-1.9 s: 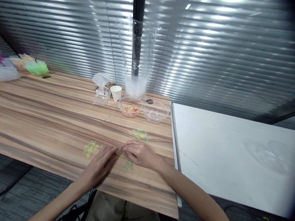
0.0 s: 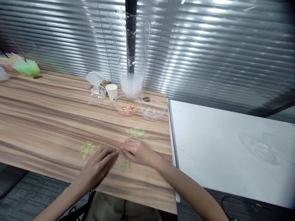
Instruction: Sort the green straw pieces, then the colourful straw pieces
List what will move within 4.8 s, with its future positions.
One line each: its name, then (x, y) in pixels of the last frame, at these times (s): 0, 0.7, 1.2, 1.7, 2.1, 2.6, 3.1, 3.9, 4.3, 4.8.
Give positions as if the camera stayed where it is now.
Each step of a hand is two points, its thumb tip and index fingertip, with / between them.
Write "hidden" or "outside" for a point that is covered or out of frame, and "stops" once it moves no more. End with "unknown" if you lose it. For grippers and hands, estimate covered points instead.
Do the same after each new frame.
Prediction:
left hand: (110, 159)/(118, 154) (110, 159)/(118, 154) (111, 160)/(118, 154) (111, 160)/(118, 154) (114, 165)/(121, 153) (117, 167)/(125, 154) stops

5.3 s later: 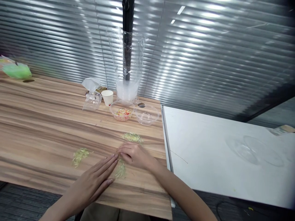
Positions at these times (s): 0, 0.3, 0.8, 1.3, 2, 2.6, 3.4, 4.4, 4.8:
left hand: (112, 179)/(119, 161) (112, 181)/(121, 162) (109, 177)/(116, 158) (104, 188)/(113, 168) (106, 181)/(110, 158) (104, 171)/(107, 159) (103, 177)/(103, 158) (99, 185)/(108, 166) (100, 187)/(108, 165)
right hand: (122, 154)/(118, 156) (122, 152)/(117, 154) (123, 152)/(118, 155) (123, 151)/(119, 154) (124, 151)/(120, 155) (124, 151)/(120, 154) (132, 146)/(125, 147) stops

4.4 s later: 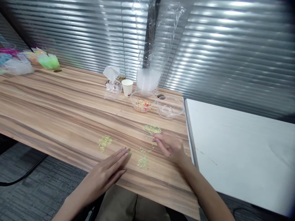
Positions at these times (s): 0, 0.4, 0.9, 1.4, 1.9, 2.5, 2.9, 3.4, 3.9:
left hand: (123, 170)/(131, 154) (123, 172)/(130, 153) (100, 159)/(104, 139) (131, 162)/(145, 155) (143, 166)/(155, 150) (144, 159)/(157, 148) (143, 166)/(155, 156) (148, 153)/(150, 155) (152, 155)/(150, 157)
right hand: (158, 139)/(150, 137) (157, 138)/(150, 137) (156, 137)/(149, 137) (159, 130)/(153, 129) (157, 129)/(153, 127) (158, 126)/(154, 123) (160, 124)/(155, 122) (161, 123)/(156, 120) (161, 123)/(156, 120)

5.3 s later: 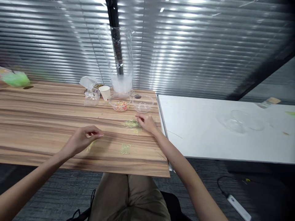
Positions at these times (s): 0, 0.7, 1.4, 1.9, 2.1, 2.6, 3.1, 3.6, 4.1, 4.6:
left hand: (103, 135)/(102, 137) (86, 140)/(88, 141) (85, 140)/(87, 137) (122, 130)/(127, 120) (121, 130)/(123, 119) (123, 129)/(124, 118) (123, 129)/(125, 119) (123, 128)/(125, 118) (122, 128)/(123, 118) (123, 128)/(126, 119)
right hand: (139, 118)/(134, 117) (138, 118)/(134, 117) (138, 117)/(134, 117) (140, 117)/(136, 114) (134, 121)/(130, 120) (132, 126)/(127, 124) stops

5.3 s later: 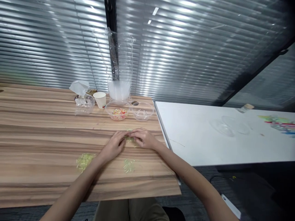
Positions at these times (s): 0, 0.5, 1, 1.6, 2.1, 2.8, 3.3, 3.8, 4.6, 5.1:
left hand: (125, 139)/(131, 134) (125, 142)/(132, 134) (125, 142)/(131, 135) (126, 142)/(130, 135) (126, 140)/(129, 141) (125, 140)/(128, 133) (126, 138)/(127, 137) (125, 138)/(127, 139) stops

